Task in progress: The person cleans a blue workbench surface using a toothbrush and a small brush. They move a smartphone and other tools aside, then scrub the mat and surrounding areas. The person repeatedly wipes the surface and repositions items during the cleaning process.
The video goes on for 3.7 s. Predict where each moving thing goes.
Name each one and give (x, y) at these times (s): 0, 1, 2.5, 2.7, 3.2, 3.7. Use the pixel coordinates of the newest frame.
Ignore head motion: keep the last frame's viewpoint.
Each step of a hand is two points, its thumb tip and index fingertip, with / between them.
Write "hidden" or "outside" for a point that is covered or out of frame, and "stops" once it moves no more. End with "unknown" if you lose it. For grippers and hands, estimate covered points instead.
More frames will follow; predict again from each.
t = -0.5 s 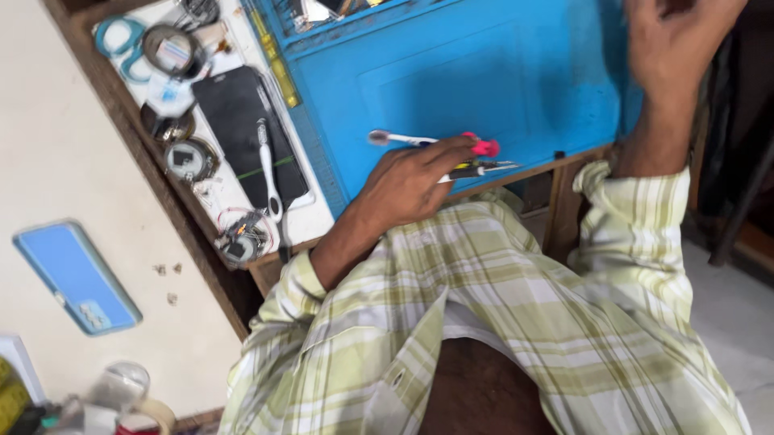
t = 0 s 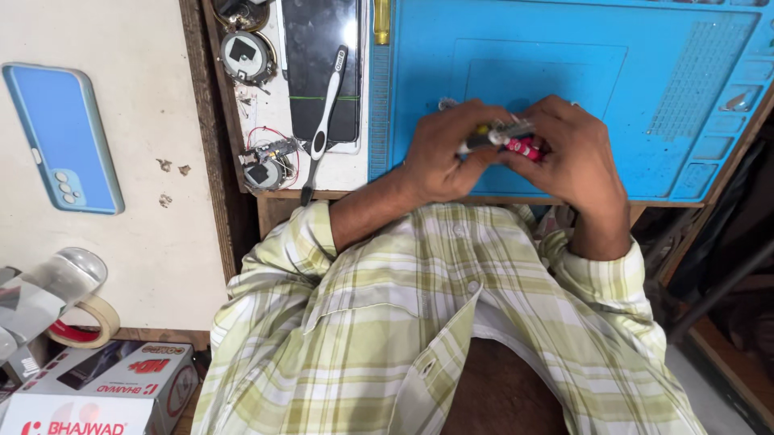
blue and pink toothbrush: (502, 138) (606, 60) (605, 69) (596, 31) outside outside
pair of black precision screwdrivers with yellow and white bands: (493, 134) (497, 78) (521, 83) (509, 86) stops
left hand: (495, 145)/(503, 122) (496, 105)/(503, 64) (465, 112)/(502, 83) (482, 122)/(507, 77) (487, 123)/(493, 99) (376, 48)/outside
right hand: (504, 156)/(513, 123) (577, 76)/(582, 74) (580, 78)/(590, 49) (580, 67)/(607, 31) outside outside

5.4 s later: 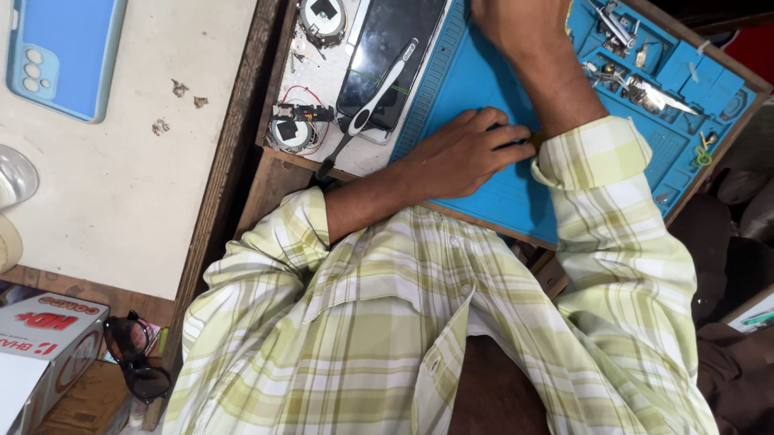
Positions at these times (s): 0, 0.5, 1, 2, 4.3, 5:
blue and pink toothbrush: hidden hidden hidden (487, 18) (511, 32) (488, 20)
translucent yellow screwdriver: (536, 140) (539, 136) (558, 123) hidden hidden hidden
left hand: (498, 163)/(530, 147) (500, 173)/(533, 147) (494, 172)/(534, 149) (498, 165)/(519, 148) (448, 219)/(452, 216) (442, 214)/(450, 210)

